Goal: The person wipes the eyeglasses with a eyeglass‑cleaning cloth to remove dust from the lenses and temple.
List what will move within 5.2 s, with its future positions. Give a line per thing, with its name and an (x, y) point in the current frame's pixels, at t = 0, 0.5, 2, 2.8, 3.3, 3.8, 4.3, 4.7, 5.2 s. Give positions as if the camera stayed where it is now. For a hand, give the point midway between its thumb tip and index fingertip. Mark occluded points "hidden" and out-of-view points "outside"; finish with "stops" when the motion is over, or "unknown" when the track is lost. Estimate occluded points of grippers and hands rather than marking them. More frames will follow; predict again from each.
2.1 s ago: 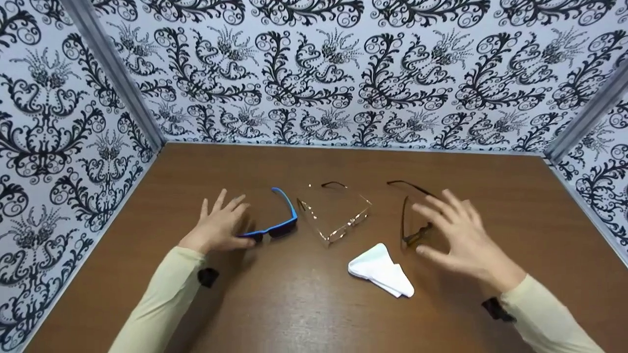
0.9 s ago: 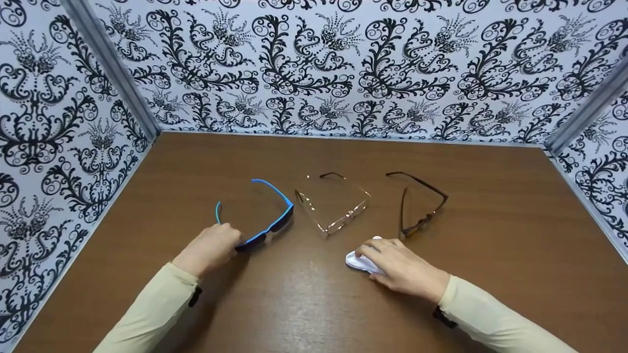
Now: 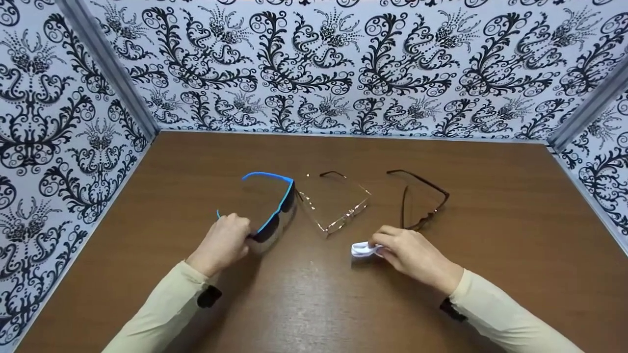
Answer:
blue-framed sunglasses: (278, 212) (307, 202) (367, 180) (371, 185) (373, 189) (367, 182) (375, 191) (370, 186) (370, 186)
white cleaning cloth: (366, 250) (365, 235) (357, 215) (358, 214) (371, 199) (362, 219) (362, 205) (373, 212) (357, 222)
left hand: (244, 244) (279, 239) (351, 220) (356, 226) stops
right hand: (375, 252) (378, 240) (364, 221) (367, 222) (379, 206) (372, 223) (372, 209) (379, 214) (367, 224)

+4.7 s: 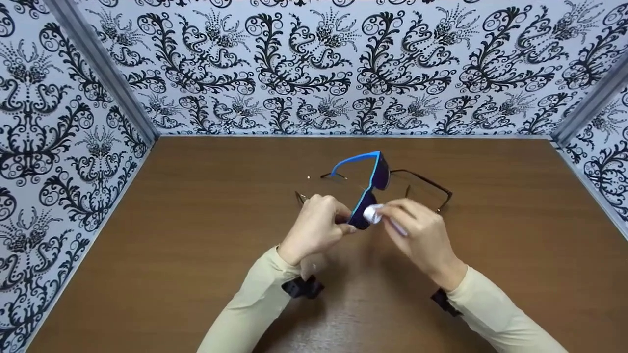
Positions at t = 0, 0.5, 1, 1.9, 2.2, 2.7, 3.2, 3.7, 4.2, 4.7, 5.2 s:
blue-framed sunglasses: (371, 188) (371, 188) (374, 198) (380, 203) (381, 206) (381, 205) (378, 208) (378, 210) (384, 216) (378, 206) (383, 214)
white cleaning cloth: (375, 214) (358, 224) (389, 205) (388, 195) (403, 190) (385, 192) (397, 191) (386, 204) (402, 191) (399, 211) (393, 197)
left hand: (359, 230) (356, 230) (358, 239) (361, 247) (361, 249) (363, 248) (358, 250) (359, 250) (361, 258) (360, 249) (362, 254)
right hand: (381, 216) (368, 227) (397, 212) (396, 202) (409, 194) (394, 198) (403, 195) (394, 208) (406, 193) (403, 208) (401, 199)

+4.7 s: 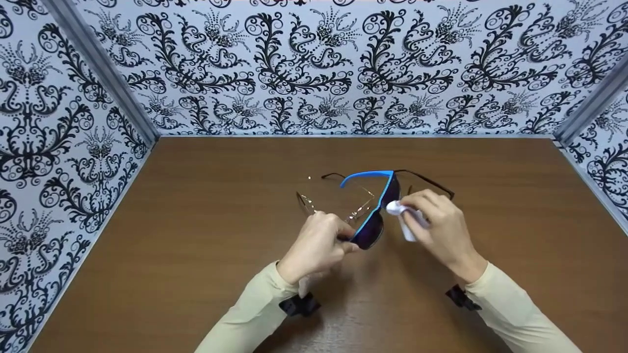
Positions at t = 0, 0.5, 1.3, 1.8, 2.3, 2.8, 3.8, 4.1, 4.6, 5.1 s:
blue-framed sunglasses: (380, 207) (384, 215) (382, 211) (377, 207) (367, 173) (383, 173) (390, 193) (387, 198) (390, 201) (388, 203)
white cleaning cloth: (400, 212) (395, 198) (397, 198) (417, 210) (391, 214) (400, 205) (380, 206) (363, 213) (374, 212) (376, 211)
left hand: (361, 250) (363, 255) (365, 254) (361, 247) (359, 219) (369, 218) (374, 236) (368, 232) (366, 236) (365, 236)
right hand: (404, 209) (402, 200) (402, 204) (420, 202) (399, 211) (400, 203) (381, 201) (368, 220) (378, 210) (384, 214)

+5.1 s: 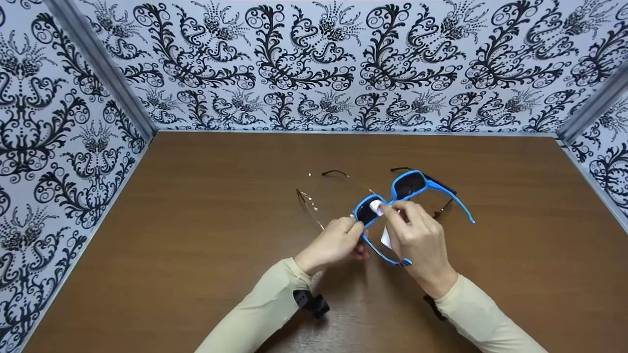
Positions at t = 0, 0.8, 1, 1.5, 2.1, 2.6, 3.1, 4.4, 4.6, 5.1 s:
blue-framed sunglasses: (391, 202) (393, 207) (393, 205) (388, 206) (387, 204) (388, 200) (391, 203) (378, 203) stops
white cleaning cloth: (379, 210) (378, 218) (380, 211) (367, 220) (370, 218) (376, 210) (363, 220) (395, 199) (395, 208) (403, 195)
right hand: (387, 213) (386, 218) (391, 211) (373, 224) (374, 219) (384, 211) (371, 220) (404, 194) (397, 199) (412, 192)

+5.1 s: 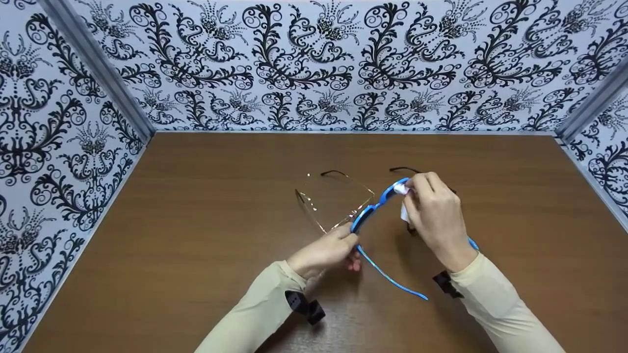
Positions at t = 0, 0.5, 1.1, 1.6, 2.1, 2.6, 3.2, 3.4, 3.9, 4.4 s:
blue-framed sunglasses: (378, 206) (380, 204) (384, 201) (382, 203) (385, 205) (385, 204) (377, 196) (371, 195) (356, 196) (346, 192)
white cleaning cloth: (402, 195) (408, 197) (399, 205) (407, 200) (410, 201) (403, 208) (410, 200) (411, 205) (437, 206) (432, 235)
left hand: (361, 244) (364, 243) (369, 244) (371, 246) (371, 248) (373, 247) (365, 240) (359, 237) (341, 237) (332, 232)
right hand: (411, 192) (418, 192) (408, 196) (416, 191) (419, 195) (413, 198) (426, 190) (426, 192) (439, 194) (437, 222)

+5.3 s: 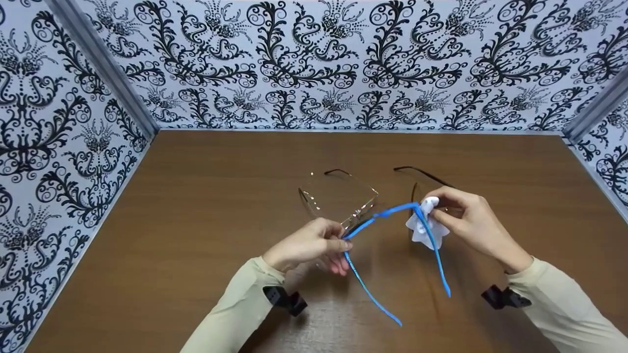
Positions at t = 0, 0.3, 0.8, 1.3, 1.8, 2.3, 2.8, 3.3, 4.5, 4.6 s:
blue-framed sunglasses: (376, 217) (375, 209) (361, 190) (350, 180) (356, 187) (369, 202) (374, 210) (366, 200) (361, 189) (365, 192)
white cleaning cloth: (426, 225) (426, 223) (432, 237) (433, 251) (430, 243) (423, 233) (416, 219) (423, 237) (398, 264) (394, 262)
left hand: (352, 252) (352, 248) (345, 229) (335, 219) (341, 228) (349, 243) (353, 250) (348, 238) (351, 230) (353, 232)
right hand: (428, 210) (429, 211) (434, 225) (437, 239) (433, 231) (427, 216) (421, 206) (427, 221) (401, 256) (396, 255)

